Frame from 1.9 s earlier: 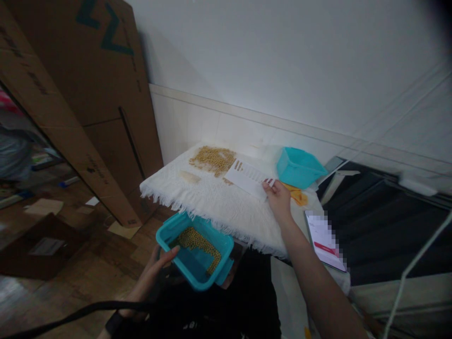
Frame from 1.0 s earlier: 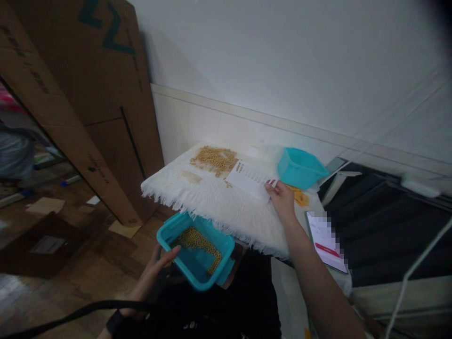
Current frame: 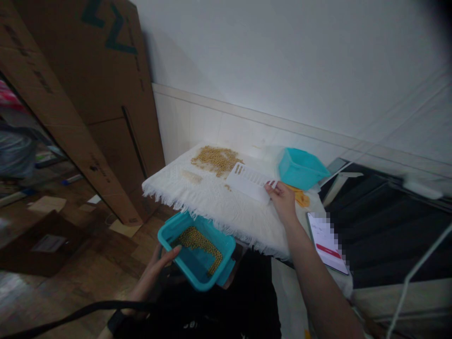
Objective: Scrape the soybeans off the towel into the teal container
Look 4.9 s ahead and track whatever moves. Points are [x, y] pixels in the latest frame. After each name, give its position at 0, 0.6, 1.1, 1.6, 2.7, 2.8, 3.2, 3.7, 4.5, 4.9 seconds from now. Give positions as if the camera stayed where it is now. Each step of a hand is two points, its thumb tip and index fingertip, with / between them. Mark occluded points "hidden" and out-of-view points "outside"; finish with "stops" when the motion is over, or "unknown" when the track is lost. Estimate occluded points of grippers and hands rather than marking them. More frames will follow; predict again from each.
white slotted plastic scraper: [251, 183] [252, 190] [247, 199] [241, 199] [245, 175] [243, 177] [239, 182] [243, 178] [239, 183] [239, 182]
right hand: [266, 186]/[267, 190] [263, 195]/[263, 194] [263, 208]/[258, 205] [255, 208]/[250, 205] [256, 182]/[257, 190] [255, 182]/[257, 192] [252, 187]/[253, 194] [255, 186]/[255, 191] [250, 187]/[251, 193] [251, 188]/[250, 193]

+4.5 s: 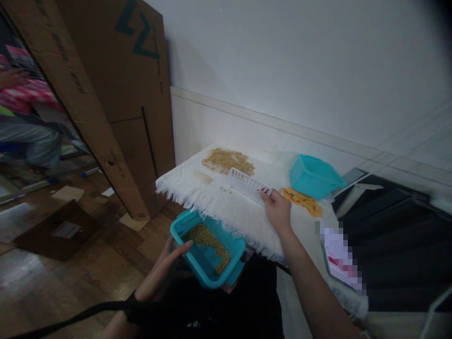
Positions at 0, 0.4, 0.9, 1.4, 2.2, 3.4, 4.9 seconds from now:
teal plastic container with soybeans: [208, 248] [208, 248] [206, 247] [204, 244] [206, 246] [201, 241] [204, 250]
white slotted plastic scraper: [249, 186] [250, 186] [241, 184] [241, 197] [243, 196] [231, 218] [255, 179]
right hand: [261, 191]/[261, 197] [261, 192]/[261, 197] [256, 193]/[254, 194] [257, 199]/[254, 197] [260, 197]/[257, 197] [252, 224]/[246, 222] [268, 184]/[270, 192]

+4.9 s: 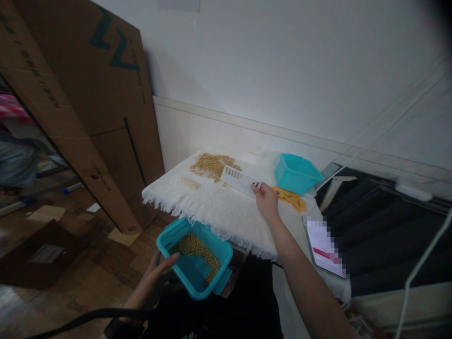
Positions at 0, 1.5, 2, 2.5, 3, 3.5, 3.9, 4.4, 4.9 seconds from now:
white slotted plastic scraper: [241, 182] [238, 184] [237, 183] [234, 187] [234, 187] [234, 188] [236, 191] [239, 199] [234, 205]
right hand: [254, 185]/[256, 193] [251, 187]/[252, 193] [251, 187]/[251, 191] [249, 188]/[249, 193] [248, 189]/[249, 193] [247, 190]/[247, 191] [249, 193]/[249, 195] [252, 203]/[250, 203] [249, 211]/[246, 209]

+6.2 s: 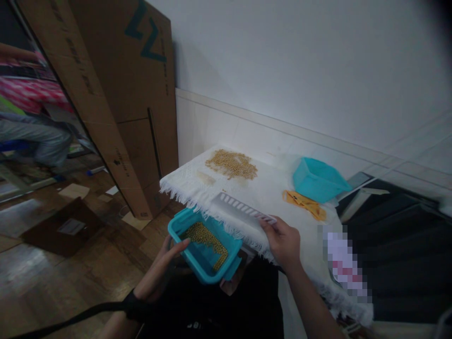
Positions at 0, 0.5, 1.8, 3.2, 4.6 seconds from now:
white slotted plastic scraper: [242, 209] [238, 195] [273, 188] [263, 176] [248, 186]
right hand: [261, 219]/[256, 217] [255, 203]/[250, 202] [287, 193]/[284, 194] [276, 180]/[276, 182] [263, 192]/[262, 195]

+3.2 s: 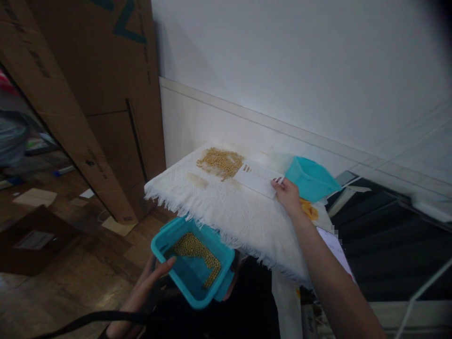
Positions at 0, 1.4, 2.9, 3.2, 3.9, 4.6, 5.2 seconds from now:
white slotted plastic scraper: [258, 177] [244, 189] [207, 182] [206, 171] [216, 196] [205, 173] [220, 183]
right hand: [271, 182]/[271, 183] [260, 196]/[259, 198] [203, 204]/[200, 186] [210, 195]/[209, 184] [231, 192]/[230, 191] [216, 169]/[217, 167] [228, 199]/[225, 194]

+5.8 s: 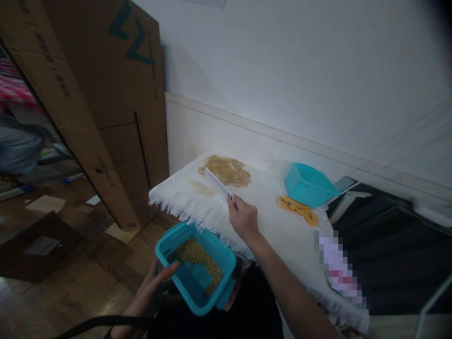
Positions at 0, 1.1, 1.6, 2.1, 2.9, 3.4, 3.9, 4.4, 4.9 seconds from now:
teal plastic container with soybeans: [196, 266] [198, 266] [207, 272] [207, 272] [211, 274] stops
white slotted plastic scraper: [219, 186] [261, 191] [269, 187] [262, 184] [262, 189] [264, 191] [262, 192] [261, 193] [257, 194]
left hand: [180, 256]/[169, 245] [184, 258]/[172, 247] [192, 263]/[180, 250] [192, 264]/[182, 250] [197, 264]/[186, 250] [197, 263]/[185, 250] [198, 265]/[187, 249] [198, 265]/[190, 250] [196, 264]/[183, 248]
right hand: [231, 199]/[227, 199] [272, 194]/[272, 194] [279, 192]/[278, 200] [272, 193]/[271, 199] [275, 194]/[274, 200] [277, 195]/[281, 204] [275, 196]/[278, 204] [275, 197]/[278, 204] [273, 197]/[273, 201]

